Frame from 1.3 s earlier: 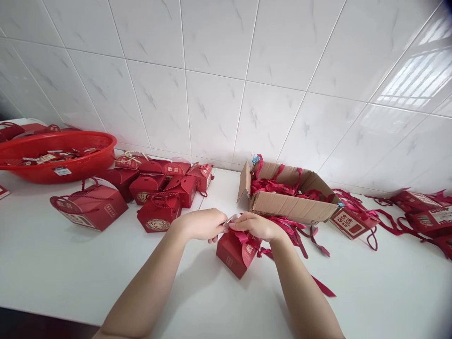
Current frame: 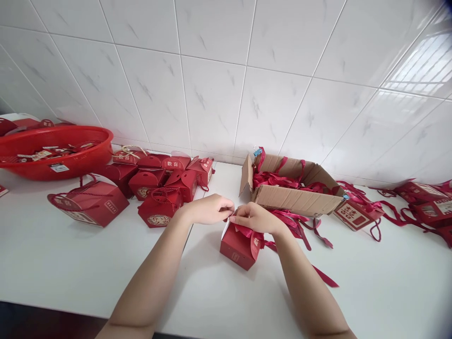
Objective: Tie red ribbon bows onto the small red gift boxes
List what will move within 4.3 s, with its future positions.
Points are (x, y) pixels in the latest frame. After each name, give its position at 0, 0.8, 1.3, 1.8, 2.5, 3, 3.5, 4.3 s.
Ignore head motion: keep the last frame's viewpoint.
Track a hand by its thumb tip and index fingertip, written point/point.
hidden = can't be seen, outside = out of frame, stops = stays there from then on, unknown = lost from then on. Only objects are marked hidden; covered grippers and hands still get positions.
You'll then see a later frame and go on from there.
small red gift box: (241, 245) (241, 241) (235, 233) (236, 234) (233, 263) (243, 282) (252, 289) (246, 289)
red satin ribbon: (245, 231) (225, 203) (213, 205) (221, 204) (228, 192) (251, 202) (253, 211) (247, 212)
left hand: (229, 214)/(224, 220) (196, 168)/(201, 165) (173, 160)/(181, 161) (188, 163)/(193, 166) (234, 161)/(229, 139) (272, 160)/(263, 152) (273, 164)/(267, 162) (264, 168)/(257, 164)
right hand: (230, 219)/(248, 225) (267, 244)/(249, 206) (284, 220)/(286, 222) (294, 208)/(287, 209) (287, 188)/(283, 191) (285, 186)/(280, 193) (320, 198)/(308, 192) (308, 187)/(313, 199)

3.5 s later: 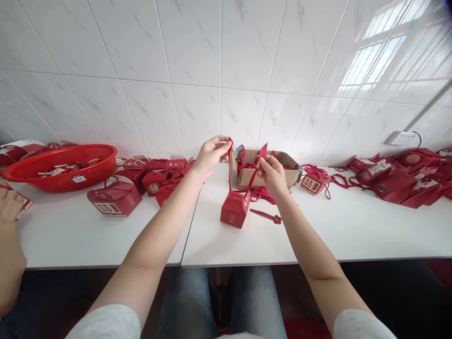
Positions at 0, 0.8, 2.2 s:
right hand: (261, 158)/(259, 159) (254, 153)/(261, 161) (257, 148)/(262, 161)

